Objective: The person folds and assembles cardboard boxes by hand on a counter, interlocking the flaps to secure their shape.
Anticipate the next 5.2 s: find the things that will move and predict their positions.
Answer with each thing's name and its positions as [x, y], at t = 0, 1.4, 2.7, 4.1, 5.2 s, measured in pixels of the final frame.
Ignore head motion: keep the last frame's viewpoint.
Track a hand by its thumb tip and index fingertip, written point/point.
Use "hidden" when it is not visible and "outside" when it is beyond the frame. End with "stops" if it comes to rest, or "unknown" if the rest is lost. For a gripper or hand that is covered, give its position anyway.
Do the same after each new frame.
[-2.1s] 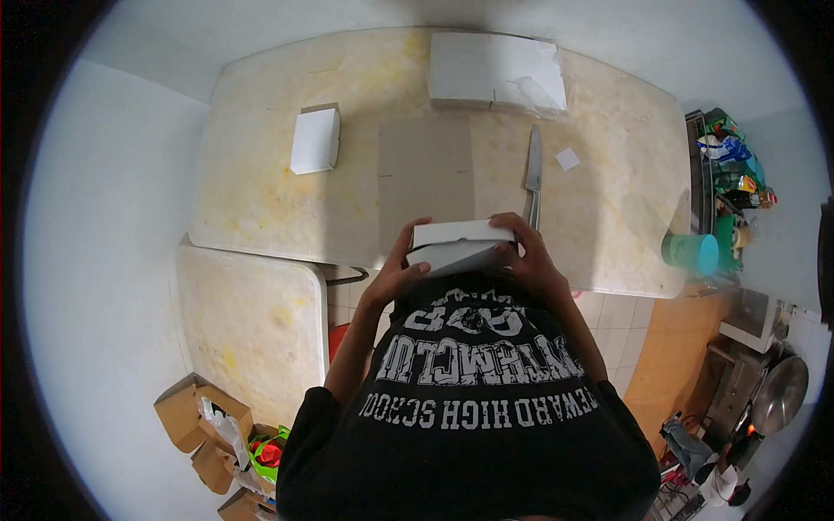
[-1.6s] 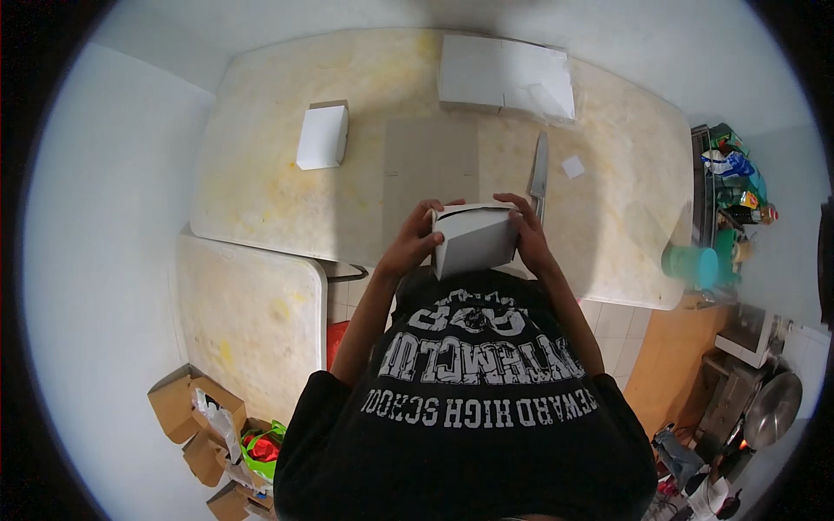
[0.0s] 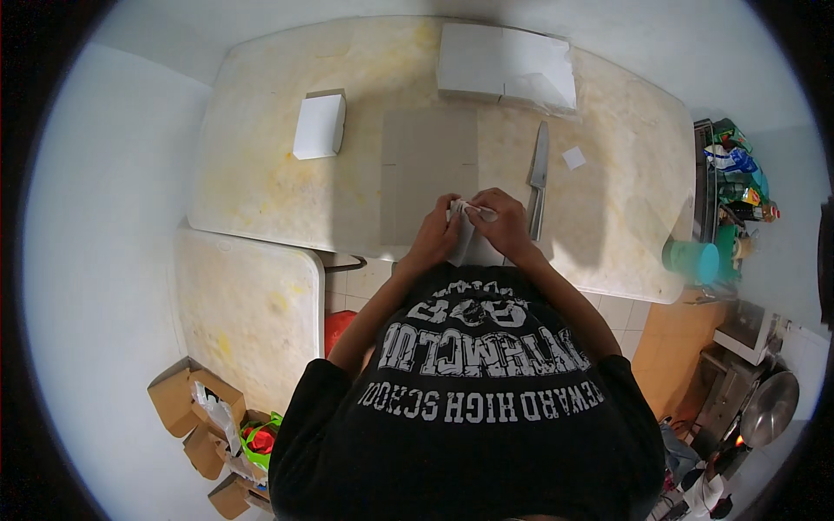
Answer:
white cardboard box: [467, 234] [472, 208] [469, 189] [435, 157] [251, 130]
left hand: [456, 210]/[456, 194] [453, 204]/[439, 161] [378, 147]/[401, 131] [350, 161]/[368, 136] [308, 127]/[274, 149]
right hand: [471, 207]/[474, 199] [481, 203]/[486, 171] [459, 214]/[504, 152] [482, 192]/[465, 168] [468, 230]/[466, 204]

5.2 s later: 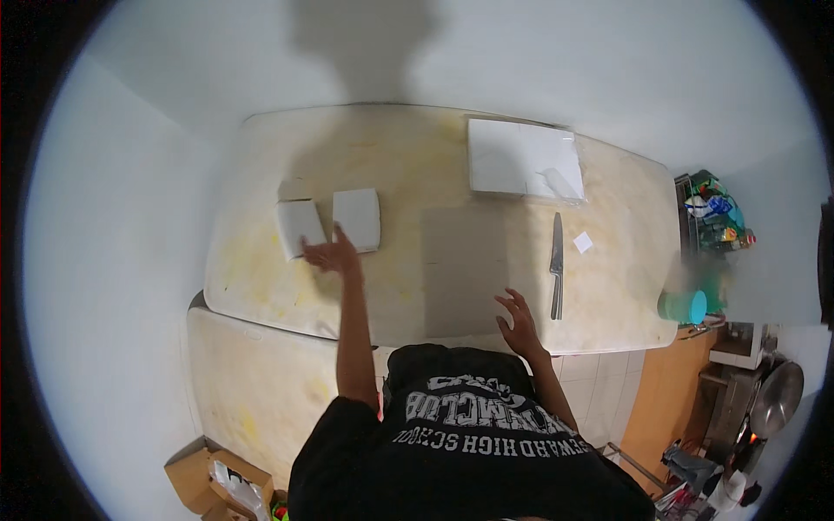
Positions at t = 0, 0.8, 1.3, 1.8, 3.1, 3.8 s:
white cardboard box: [300, 227] [309, 228] [342, 206] [361, 209] stops
flat gray cardboard box blank: [465, 264] [465, 264] [465, 264] [465, 264] [480, 283] [486, 287]
left hand: [338, 218]/[302, 237] [320, 234]/[289, 237] [349, 224]/[324, 191] [449, 222]/[431, 192] [466, 239]/[471, 224] [447, 267]/[450, 255]
right hand: [499, 317]/[497, 294] [481, 314]/[475, 297] [423, 328]/[412, 317] [496, 310]/[494, 296] [492, 250]/[493, 226] [521, 276]/[510, 273]

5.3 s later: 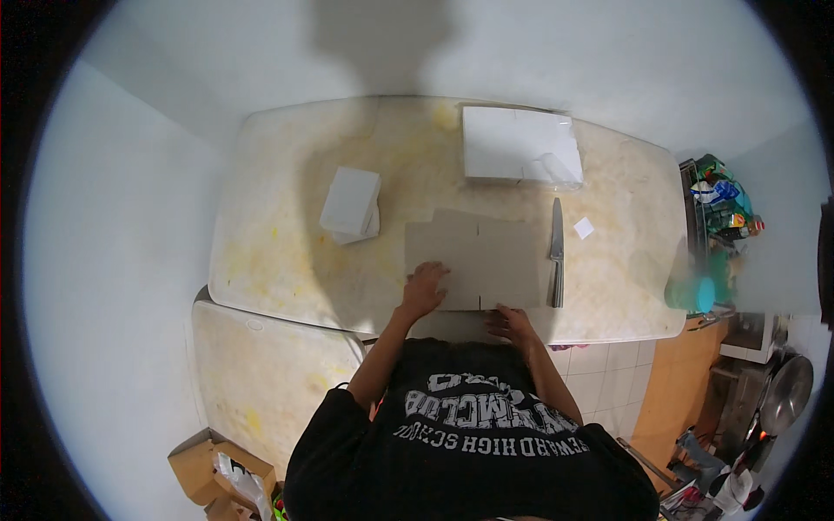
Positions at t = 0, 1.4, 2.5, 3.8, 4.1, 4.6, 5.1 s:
white cardboard box: [349, 201] [356, 172] [346, 188] [346, 188] [346, 188] [358, 187] [376, 181]
white cardboard box: [361, 228] [361, 228] [361, 228] [361, 228] [361, 228] [361, 228] [386, 221]
flat gray cardboard box blank: [480, 264] [493, 270] [501, 248] [573, 272] [530, 270] [512, 266] [512, 266]
left hand: [442, 287]/[444, 266] [311, 200]/[314, 193] [466, 289]/[476, 272] [388, 247]/[385, 244] [351, 227]/[349, 225] [345, 193]/[338, 204] [387, 201]/[362, 193]
right hand: [497, 302]/[491, 307] [530, 306]/[525, 308] [527, 281]/[523, 275] [593, 302]/[583, 298] [563, 302]/[563, 294] [409, 190]/[416, 168] [397, 193]/[406, 189]

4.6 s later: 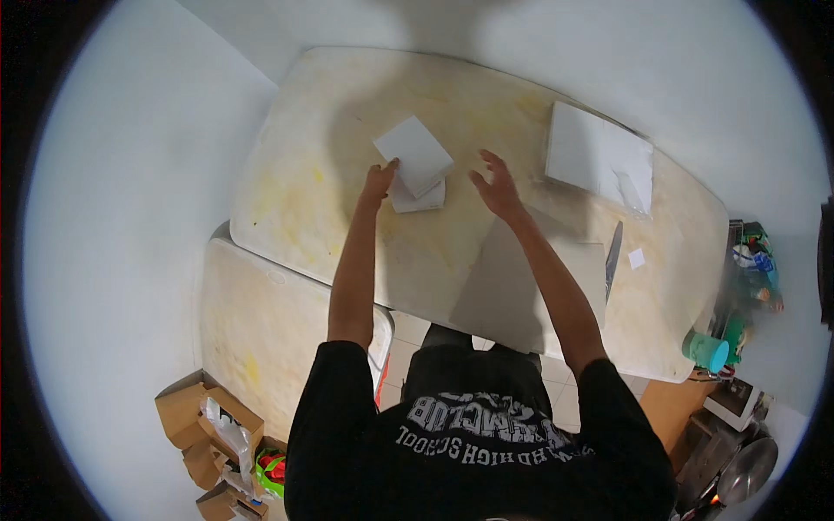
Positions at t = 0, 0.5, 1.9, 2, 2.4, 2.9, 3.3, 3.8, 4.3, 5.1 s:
white cardboard box: [413, 154] [442, 154] [526, 225] [519, 229] [515, 243] [559, 266] [529, 284] [338, 348] [298, 370] [292, 398]
white cardboard box: [420, 195] [444, 201] [516, 292] [516, 294] [512, 300] hidden hidden hidden hidden hidden
left hand: [394, 156]/[381, 165] [445, 177]/[417, 161] [522, 231]/[491, 190] [516, 232]/[488, 193] [505, 227]/[470, 185] [542, 250]/[523, 219] [512, 274]/[485, 253] [323, 357]/[316, 339] [283, 374]/[277, 365] [300, 368]/[285, 364]
right hand: [471, 170]/[481, 147] [455, 170]/[462, 165] [524, 244]/[542, 211] [520, 244]/[542, 213] [529, 251]/[541, 232] [565, 269]/[577, 244] [551, 286]/[556, 258] [358, 350]/[373, 305] [313, 371]/[325, 335] [380, 364]/[378, 350]

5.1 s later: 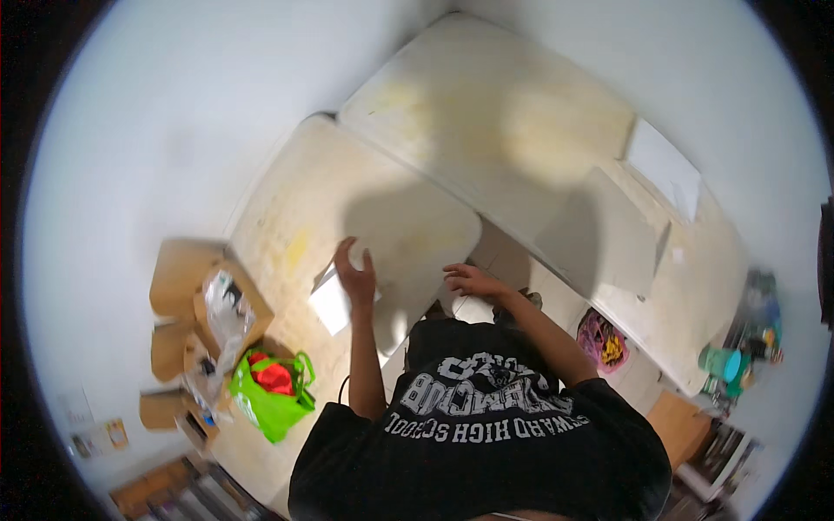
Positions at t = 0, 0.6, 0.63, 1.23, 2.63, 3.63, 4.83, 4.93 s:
flat gray cardboard box blank: [612, 244] [603, 248] [601, 247] [611, 238] [586, 228] stops
left hand: [367, 250]/[355, 239] [571, 225]/[555, 204] [570, 225]/[553, 204] [619, 230]/[612, 235] [547, 258]/[566, 258] [547, 249]/[550, 242] [556, 225]/[556, 194] [562, 224]/[568, 197]
right hand: [447, 277]/[443, 268] [626, 267]/[643, 258] [627, 268]/[645, 259] [629, 254]/[630, 243] [589, 273]/[592, 266] [581, 267]/[583, 262] [596, 252]/[602, 257] [595, 259]/[600, 262]

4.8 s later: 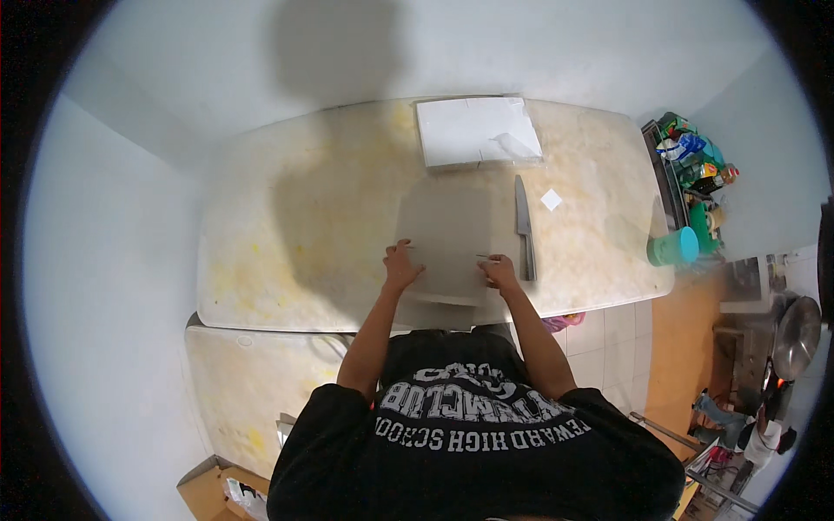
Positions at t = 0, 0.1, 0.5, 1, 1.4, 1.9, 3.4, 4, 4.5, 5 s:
left hand: [422, 265]/[404, 237] [426, 261]/[414, 232] [466, 321]/[466, 285] [444, 304]/[451, 298] [431, 288]/[442, 281] [409, 306]/[416, 298] [412, 283]/[413, 272] [416, 292]/[421, 280] [425, 299]/[427, 284] [430, 289]/[428, 283]
right hand: [476, 258]/[489, 253] [479, 265]/[489, 260] [474, 279]/[481, 272] [475, 286]/[458, 273] [474, 282]/[461, 272] [448, 296]/[442, 295] [425, 273]/[428, 265] [435, 291]/[432, 290] [443, 291]/[444, 285] [438, 292]/[445, 283]

